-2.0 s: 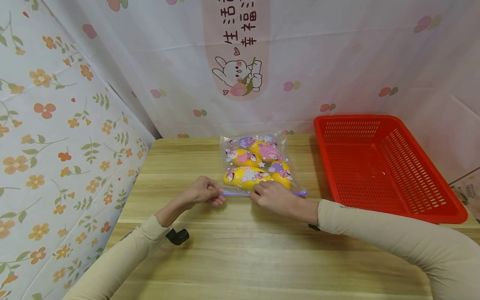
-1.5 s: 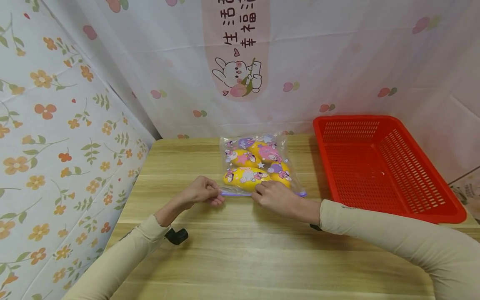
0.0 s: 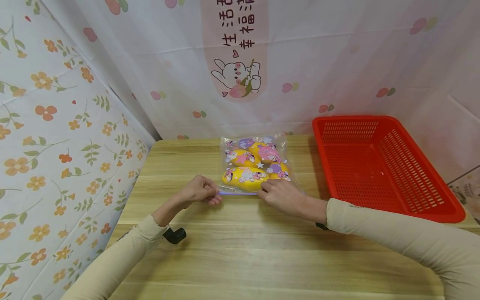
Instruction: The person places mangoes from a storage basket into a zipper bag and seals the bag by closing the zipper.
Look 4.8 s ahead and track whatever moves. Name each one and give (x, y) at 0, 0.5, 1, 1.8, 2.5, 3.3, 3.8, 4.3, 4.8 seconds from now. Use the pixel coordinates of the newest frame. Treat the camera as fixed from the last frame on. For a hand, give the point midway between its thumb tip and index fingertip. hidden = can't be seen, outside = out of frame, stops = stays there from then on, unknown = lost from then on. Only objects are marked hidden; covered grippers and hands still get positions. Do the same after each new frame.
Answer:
right hand: (266, 196) (267, 196) (268, 196) (270, 195) (273, 195) (273, 195) (275, 194) stops

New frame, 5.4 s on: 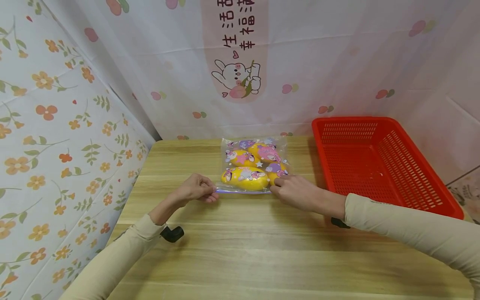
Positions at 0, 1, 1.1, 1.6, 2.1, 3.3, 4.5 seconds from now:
right hand: (279, 195) (282, 198) (282, 198) (283, 198) (282, 198) (288, 199) (291, 199)

